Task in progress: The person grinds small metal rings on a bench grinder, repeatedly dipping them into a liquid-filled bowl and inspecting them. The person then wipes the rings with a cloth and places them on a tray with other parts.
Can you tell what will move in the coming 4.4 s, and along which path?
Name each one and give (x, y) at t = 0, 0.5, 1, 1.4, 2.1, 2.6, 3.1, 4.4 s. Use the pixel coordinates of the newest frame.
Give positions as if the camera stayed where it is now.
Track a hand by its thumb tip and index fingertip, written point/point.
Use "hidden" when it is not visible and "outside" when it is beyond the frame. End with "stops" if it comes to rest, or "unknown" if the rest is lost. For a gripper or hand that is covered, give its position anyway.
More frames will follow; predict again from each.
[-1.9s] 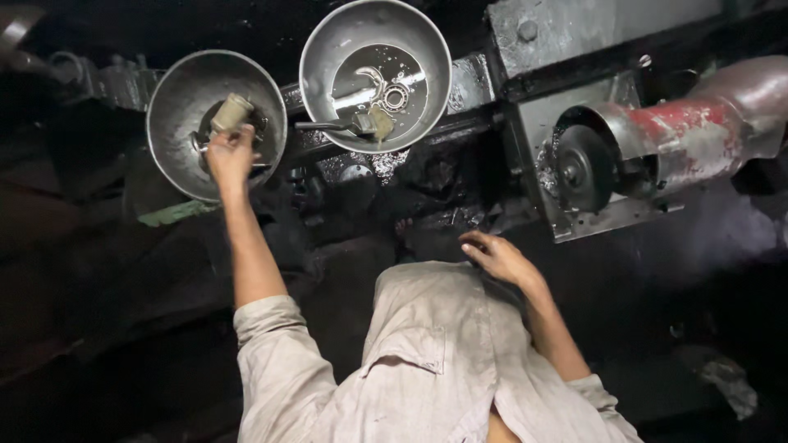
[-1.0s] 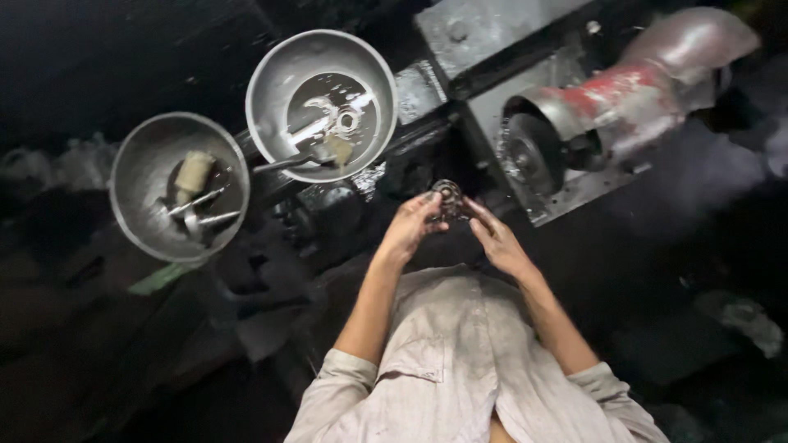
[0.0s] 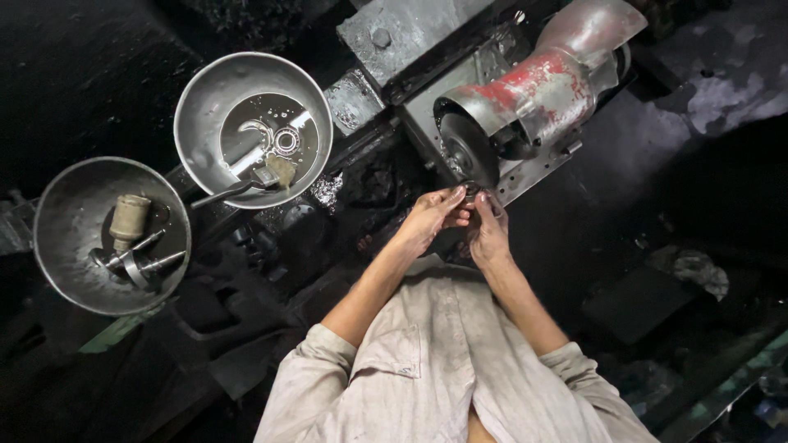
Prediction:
steel ball bearing: (472, 193) (469, 195) (468, 202) (469, 205) (479, 197) (479, 191) (483, 208) (478, 189)
left hand: (460, 190)/(469, 197) (460, 188)/(469, 199) (461, 206)/(470, 212) (460, 204)/(469, 203) (471, 201)/(478, 197) (471, 195)/(478, 192) (472, 221)/(479, 214) (473, 193)/(481, 199)
right hand: (481, 196)/(476, 195) (480, 198)/(474, 197) (483, 205)/(476, 203) (486, 199)/(474, 198) (498, 194)/(482, 195) (498, 186)/(481, 188) (490, 221)/(491, 197) (485, 195)/(491, 182)

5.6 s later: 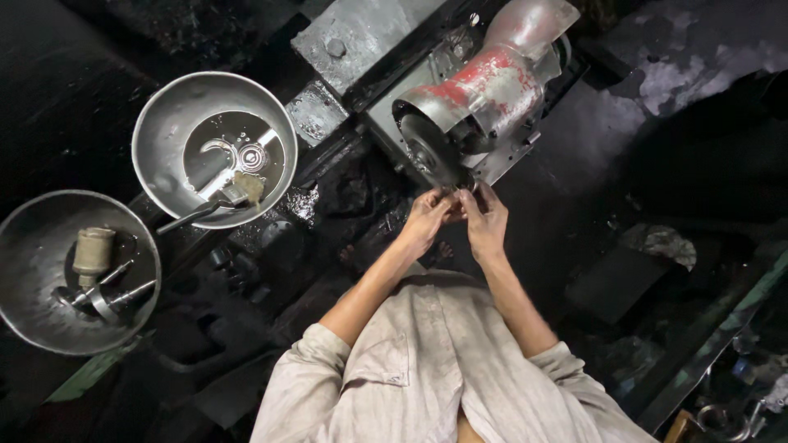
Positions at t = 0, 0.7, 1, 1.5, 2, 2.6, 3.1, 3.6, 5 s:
steel ball bearing: (453, 193) (435, 188) (453, 208) (448, 187) (441, 196) (452, 188) (447, 199) (452, 189) (464, 210)
left hand: (454, 193)/(462, 193) (432, 201)/(442, 206) (439, 218)/(444, 217) (448, 188)/(453, 186) (434, 207)/(440, 205) (448, 188)/(452, 185) (439, 212)/(443, 207) (446, 188)/(452, 190) (453, 217)/(459, 216)
right hand: (465, 196)/(465, 186) (442, 195)/(438, 196) (458, 202)/(453, 194) (457, 188)/(461, 174) (452, 198)/(448, 188) (460, 185)/(464, 173) (457, 200)/(453, 191) (458, 186)/(461, 176) (468, 211)/(468, 187)

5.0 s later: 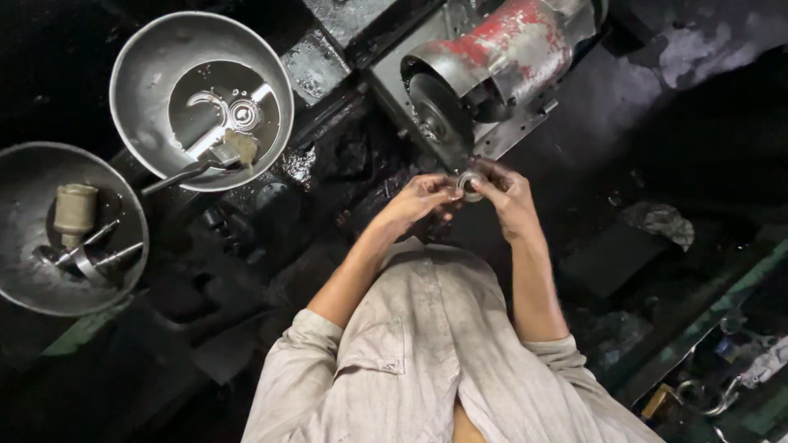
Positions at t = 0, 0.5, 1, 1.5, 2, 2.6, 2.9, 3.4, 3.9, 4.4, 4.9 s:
steel ball bearing: (470, 185) (449, 155) (463, 161) (442, 179) (440, 158) (451, 178) (444, 168) (443, 165) (459, 167) (449, 167) (457, 188)
left hand: (459, 192)/(464, 191) (441, 167)/(449, 165) (455, 169)/(461, 167) (432, 191)/(438, 191) (432, 167)/(435, 166) (439, 187)/(446, 188) (434, 169)/(443, 171) (434, 170)/(442, 172) (451, 173)/(457, 167) (443, 173)/(447, 166) (450, 207)/(454, 196)
right hand: (475, 186)/(476, 161) (455, 164)/(456, 152) (465, 171)/(470, 154) (452, 192)/(447, 172) (447, 169)/(447, 158) (458, 192)/(466, 165) (456, 171)/(454, 161) (454, 170)/(451, 164) (472, 161)/(467, 160) (464, 165)/(453, 164) (453, 203)/(463, 171)

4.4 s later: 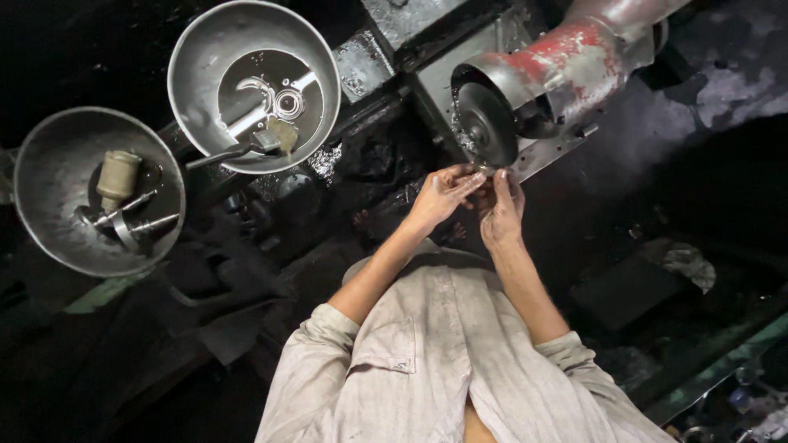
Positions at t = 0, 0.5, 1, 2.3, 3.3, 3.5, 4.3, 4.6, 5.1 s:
steel ball bearing: (488, 174) (493, 195) (487, 195) (483, 173) (387, 190) (263, 119) (238, 127) stops
left hand: (480, 179)/(485, 173) (483, 213)/(488, 203) (473, 195)/(486, 202) (472, 167)/(478, 178) (382, 212)/(387, 171) (282, 137)/(266, 105) (204, 113)/(206, 92) (185, 111)/(171, 93) (227, 99)/(212, 90)
right hand: (502, 174)/(491, 172) (487, 209)/(502, 179) (491, 209)/(496, 181) (493, 181)/(492, 178) (421, 203)/(414, 172) (420, 192)/(413, 184) (428, 207)/(423, 204) stops

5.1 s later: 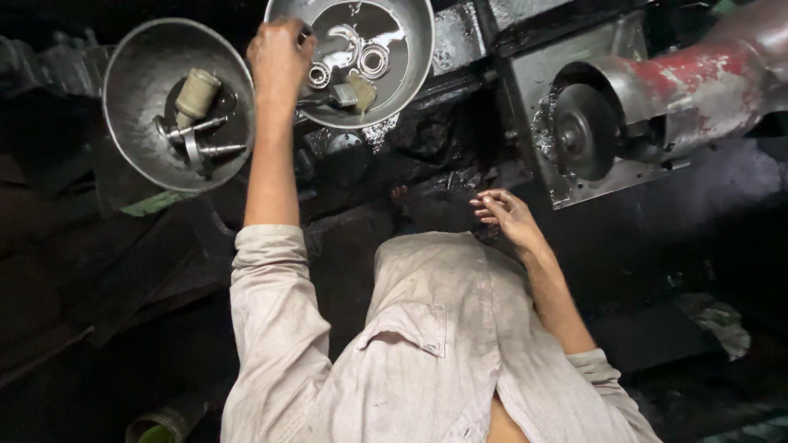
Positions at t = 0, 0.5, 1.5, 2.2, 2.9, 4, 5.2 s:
small metal ring: hidden hidden hidden hidden (491, 171) (540, 165) (547, 163)
left hand: (314, 41)/(302, 28) (363, 53)/(336, 27) (197, 57)/(188, 43) (245, 74)/(229, 78) (502, 164)/(507, 156) (530, 172)/(536, 171) (537, 172)/(544, 174)
right hand: (486, 197)/(479, 195) (508, 194)/(499, 193) (486, 191)/(478, 191) (474, 193)/(466, 193) (514, 192)/(512, 183) (545, 178)/(543, 170) (548, 177)/(545, 169)

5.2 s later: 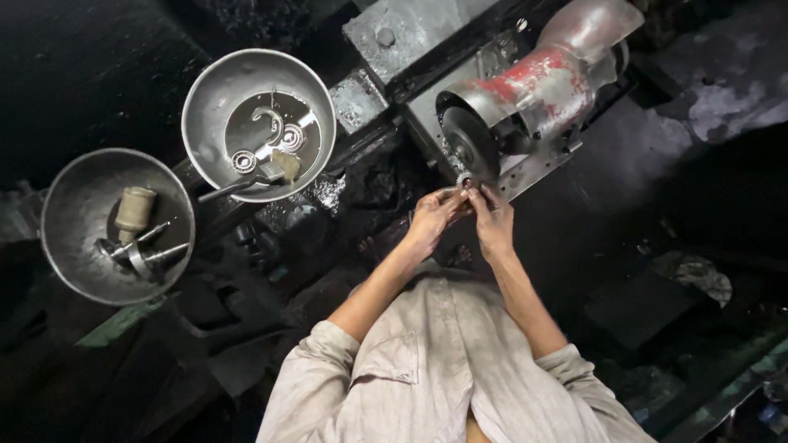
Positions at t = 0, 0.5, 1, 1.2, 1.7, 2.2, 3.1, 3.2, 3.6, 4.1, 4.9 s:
small metal ring: (467, 182) (479, 194) (471, 183) (472, 201) (475, 183) (479, 188) (478, 192) (481, 190) (472, 184) (476, 189) (479, 186)
left hand: (462, 192)/(469, 192) (474, 191)/(482, 193) (467, 189)/(474, 190) (463, 209)/(466, 206) (475, 186)/(480, 183) (472, 196)/(476, 192) (477, 199)/(481, 198) (477, 191)/(483, 191) (469, 192)/(474, 191) (476, 192)/(481, 191) (478, 192)/(484, 194)
right hand: (472, 194)/(467, 187) (489, 198)/(494, 185) (480, 194)/(483, 185) (481, 204)/(481, 192) (483, 188)/(488, 181) (489, 195)/(491, 185) (488, 198)/(490, 188) (488, 191)/(491, 184) (481, 191)/(482, 188) (487, 191)/(489, 186) (487, 190)/(488, 186)

